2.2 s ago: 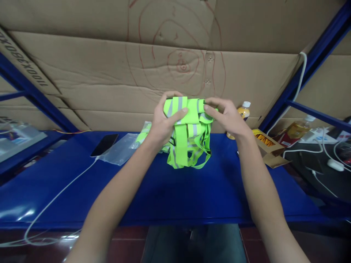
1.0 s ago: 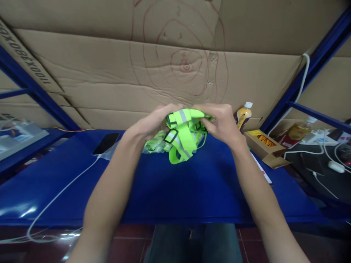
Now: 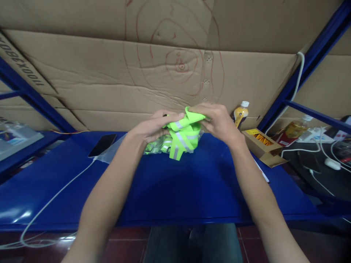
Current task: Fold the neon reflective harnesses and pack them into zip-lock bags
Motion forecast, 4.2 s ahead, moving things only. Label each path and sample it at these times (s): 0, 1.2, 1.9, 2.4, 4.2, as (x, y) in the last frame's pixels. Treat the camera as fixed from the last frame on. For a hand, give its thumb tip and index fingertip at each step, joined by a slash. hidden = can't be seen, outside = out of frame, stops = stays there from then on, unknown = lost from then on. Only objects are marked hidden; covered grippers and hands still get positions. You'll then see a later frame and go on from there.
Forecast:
neon green reflective harness: (184, 132) (184, 163) (183, 166) (192, 148) (186, 165)
left hand: (187, 115)/(183, 123) (194, 160)/(186, 156) (191, 159)/(184, 158) (196, 166)/(188, 138) (191, 150)/(184, 150)
right hand: (196, 119)/(186, 115) (199, 159)/(192, 159) (186, 173)/(181, 146) (195, 156)/(198, 142) (194, 149)/(197, 142)

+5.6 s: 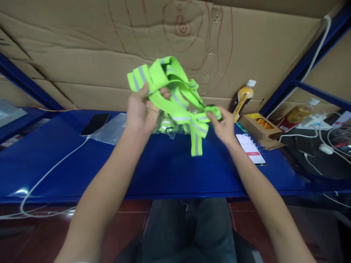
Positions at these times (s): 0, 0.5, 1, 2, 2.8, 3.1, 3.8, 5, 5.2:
neon green reflective harness: (174, 96) (158, 103) (160, 105) (155, 99) (184, 133) (180, 140) (183, 140) (184, 136) (176, 136)
left hand: (148, 83)/(153, 80) (131, 87)/(128, 84) unknown
right hand: (204, 114)/(207, 112) (205, 118)/(200, 121) (182, 134)/(186, 133) (183, 129)/(181, 130) (194, 123)/(198, 124) (205, 124)/(191, 118) (192, 137)/(194, 132) (196, 128)/(183, 122) (187, 142)/(181, 119)

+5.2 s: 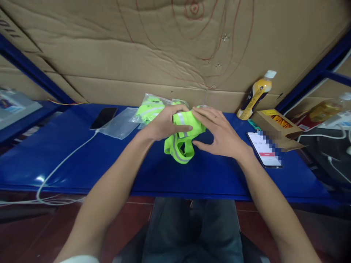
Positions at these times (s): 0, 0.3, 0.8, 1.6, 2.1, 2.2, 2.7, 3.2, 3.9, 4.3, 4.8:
neon green reflective harness: (183, 131) (196, 132) (197, 133) (204, 132) (201, 133) (203, 134) (201, 129) (193, 127) (200, 127) (198, 127) (196, 129)
left hand: (195, 129)/(191, 119) (203, 135)/(203, 125) (197, 110)/(200, 124) (198, 142)/(205, 123) (192, 135)/(207, 128) (189, 135)/(209, 132) (194, 131)/(205, 114) (204, 132)/(197, 121) (214, 140)/(202, 118) (208, 122)/(198, 122) (203, 118)/(206, 109)
right hand: (195, 138)/(188, 114) (202, 136)/(201, 126) (211, 123)/(200, 117) (198, 124)/(203, 124) (196, 138)/(192, 131) (200, 146)/(193, 136) (200, 139)/(198, 126) (195, 134)/(196, 114) (205, 115)/(202, 120) (200, 120)/(195, 118) (188, 133)/(193, 114)

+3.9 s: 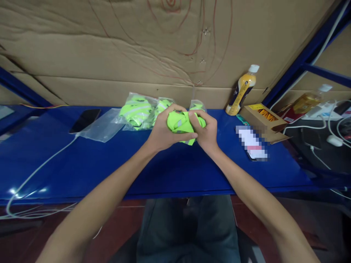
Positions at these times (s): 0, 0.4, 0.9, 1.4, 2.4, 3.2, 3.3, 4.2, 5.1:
neon green reflective harness: (184, 124) (182, 124) (180, 126) (183, 129) (190, 118) (195, 113) (194, 114) stops
clear zip-lock bag: (102, 126) (102, 126) (102, 126) (102, 126) hidden (159, 118) stops
left hand: (199, 137)/(186, 115) (191, 119)/(183, 120) (184, 116)/(189, 106) (178, 114)/(188, 107) unknown
right hand: (188, 112)/(186, 117) (182, 117)/(180, 115) (172, 131)/(177, 112) (173, 133)/(178, 122) (189, 116)/(191, 110) (193, 110)/(197, 105) (192, 111)/(197, 104) (194, 111)/(197, 105) (189, 114)/(194, 105)

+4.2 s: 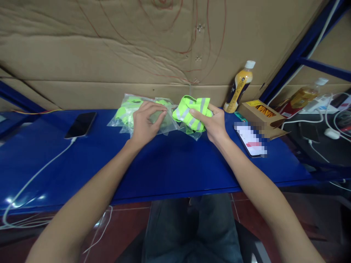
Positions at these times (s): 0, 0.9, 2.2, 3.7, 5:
neon green reflective harness: (192, 114) (190, 115) (186, 121) (185, 126) (178, 121)
clear zip-lock bag: (154, 118) (154, 118) (155, 121) (161, 126) (167, 124)
left hand: (168, 111)/(169, 113) (167, 112)/(168, 114) (168, 117)/(173, 117) (181, 138)/(185, 116) (182, 131)/(176, 109)
right hand: (192, 110)/(194, 104) (187, 113)/(191, 104) (180, 123)/(188, 116) (180, 128)/(187, 119) (176, 119)/(179, 115)

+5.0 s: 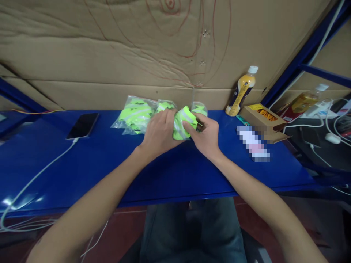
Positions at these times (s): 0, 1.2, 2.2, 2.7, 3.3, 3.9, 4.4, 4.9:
neon green reflective harness: (182, 124) (174, 124) (174, 137) (169, 147) (172, 148) (176, 142) (182, 138) (178, 133)
clear zip-lock bag: (171, 126) (173, 125) (173, 138) (169, 144) (172, 145) (176, 140) (182, 136) (178, 130)
left hand: (186, 133)/(180, 112) (180, 134)/(177, 108) (191, 143)/(182, 116) (183, 128)/(181, 128) (181, 136)/(182, 131) (176, 115)/(186, 122) (182, 116)/(180, 121) (172, 109)/(171, 116)
right hand: (181, 122)/(183, 117) (177, 134)/(172, 125) (183, 121)/(182, 126) (180, 130)/(180, 129) (187, 120)/(187, 127) (194, 112)/(194, 111) (190, 112)/(200, 123) (193, 114)/(195, 118)

